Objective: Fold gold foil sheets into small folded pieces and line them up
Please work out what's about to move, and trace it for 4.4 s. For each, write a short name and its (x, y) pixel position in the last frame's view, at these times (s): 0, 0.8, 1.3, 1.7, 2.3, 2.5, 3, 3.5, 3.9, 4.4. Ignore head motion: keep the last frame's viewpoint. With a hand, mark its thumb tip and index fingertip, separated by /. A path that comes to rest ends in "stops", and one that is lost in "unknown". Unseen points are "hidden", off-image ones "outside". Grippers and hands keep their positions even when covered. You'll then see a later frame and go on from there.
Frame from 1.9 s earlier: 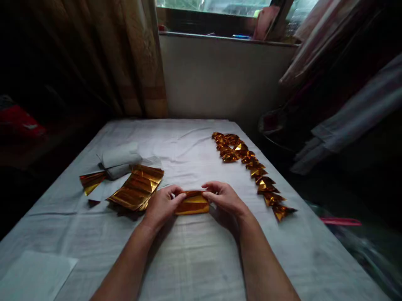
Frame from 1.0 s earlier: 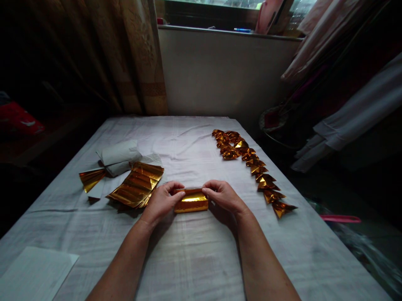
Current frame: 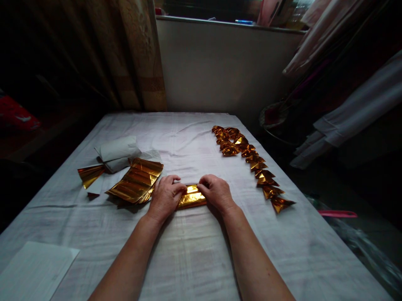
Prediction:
left hand: (182, 190)/(186, 191) (187, 196)/(186, 192) (186, 196)/(187, 191) (186, 195)/(186, 191) (190, 204)/(186, 191) (182, 205)/(184, 191) (177, 207)/(183, 191) (176, 208)/(183, 190) (172, 207)/(182, 191) (188, 214)/(190, 208)
right hand: (199, 185)/(199, 187) (195, 200)/(197, 189) (197, 203)/(193, 186) (198, 227)/(196, 203) (197, 228)/(197, 202) (198, 227)/(197, 202) (194, 227)/(195, 201) (195, 228)/(197, 202) (201, 226)/(201, 202) (201, 214)/(200, 207)

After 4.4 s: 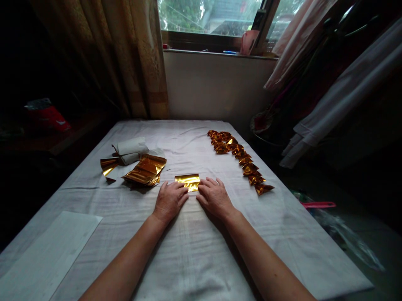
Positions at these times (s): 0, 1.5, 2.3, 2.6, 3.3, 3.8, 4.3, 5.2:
left hand: (186, 195)/(188, 191) (177, 185)/(177, 180) (177, 185)/(176, 180) (180, 185)/(183, 180) (198, 202)/(195, 186) (190, 203)/(186, 187) (189, 203)/(187, 186) (182, 198)/(180, 187)
right hand: (197, 195)/(197, 191) (199, 182)/(199, 185) (199, 183)/(200, 186) (198, 183)/(200, 186) (199, 182)/(200, 185) (201, 181)/(199, 176) (190, 196)/(188, 184) (202, 186)/(201, 173)

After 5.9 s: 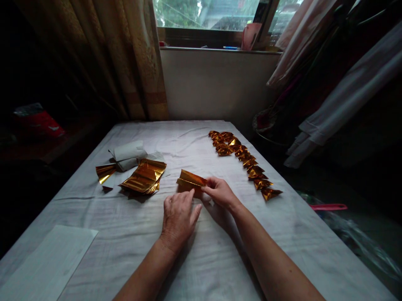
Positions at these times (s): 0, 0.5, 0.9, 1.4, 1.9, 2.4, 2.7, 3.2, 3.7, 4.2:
gold foil sheet: (192, 181) (202, 181) (196, 190) (187, 204) stops
left hand: (196, 204)/(194, 191) (193, 192)/(194, 184) (180, 193)/(188, 187) (179, 218)/(183, 215) (179, 214)/(178, 216) (180, 211)/(176, 216) (178, 211)/(178, 203) (179, 212)/(179, 212) (198, 229)/(201, 214) (176, 231)/(181, 219)
right hand: (200, 188)/(199, 187) (198, 197)/(189, 189) (208, 193)/(209, 179) (201, 213)/(196, 212) (202, 206)/(202, 209) (202, 205)/(204, 209) (202, 204)/(201, 198) (192, 233)/(185, 211) (204, 225)/(199, 204) (204, 224)/(199, 204)

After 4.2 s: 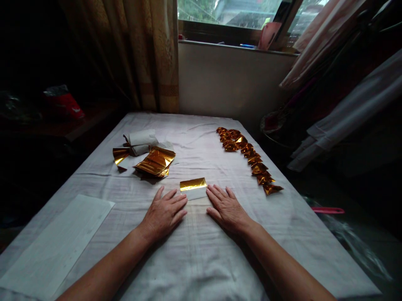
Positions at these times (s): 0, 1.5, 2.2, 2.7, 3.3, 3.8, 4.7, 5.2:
gold foil sheet: (193, 188) (197, 196) (197, 194) (196, 193) stops
left hand: (184, 211)/(188, 201) (181, 189)/(174, 172) (195, 210)/(200, 198) (194, 206)/(197, 200) (191, 204)/(195, 192) (186, 197)/(188, 178) (189, 203)/(195, 195) (192, 203)/(200, 196)
right hand: (208, 208)/(205, 191) (210, 187)/(206, 192) (208, 204)/(206, 188) (209, 200)/(206, 201) (207, 194)/(203, 195) (207, 192)/(206, 196) stops

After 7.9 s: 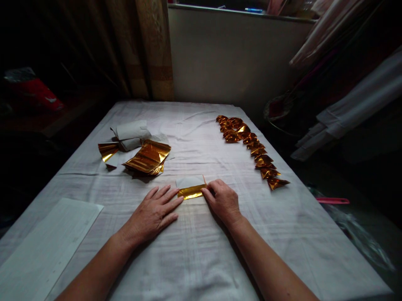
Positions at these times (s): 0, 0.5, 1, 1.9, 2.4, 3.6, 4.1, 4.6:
gold foil sheet: (191, 188) (191, 188) (191, 188) (191, 188) (194, 177) (196, 168) (197, 164) (198, 164)
left hand: (177, 214)/(184, 199) (176, 212)/(183, 199) (176, 212)/(183, 199) (182, 221)/(186, 200) (181, 207)/(187, 195) (189, 174)/(192, 173) (189, 173)/(192, 173) (190, 178)/(195, 172)
right hand: (204, 188)/(208, 193) (194, 201)/(191, 193) (203, 215)/(198, 193) (207, 214)/(201, 192) (207, 193)/(204, 178) (199, 172)/(198, 176) (201, 170)/(201, 174) (202, 170)/(200, 171)

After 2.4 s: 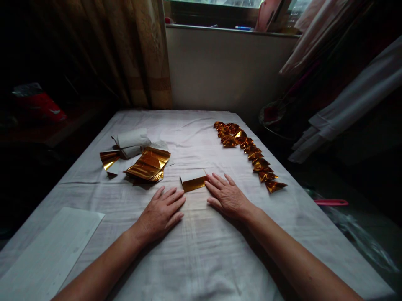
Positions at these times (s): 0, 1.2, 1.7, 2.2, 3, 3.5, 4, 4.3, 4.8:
gold foil sheet: (193, 183) (195, 174) (196, 170) (197, 170) (196, 169) (196, 170) (196, 169) (196, 169) (198, 171)
left hand: (181, 214)/(186, 201) (189, 180)/(191, 178) (188, 179)/(191, 178) (189, 183)/(194, 178) stops
right hand: (207, 199)/(203, 184) (198, 177)/(197, 182) (200, 175)/(200, 179) (201, 175)/(199, 176) (201, 176)/(198, 177) (203, 175)/(200, 177) (198, 176)/(199, 175) (206, 173)/(201, 173) (214, 174)/(208, 165)

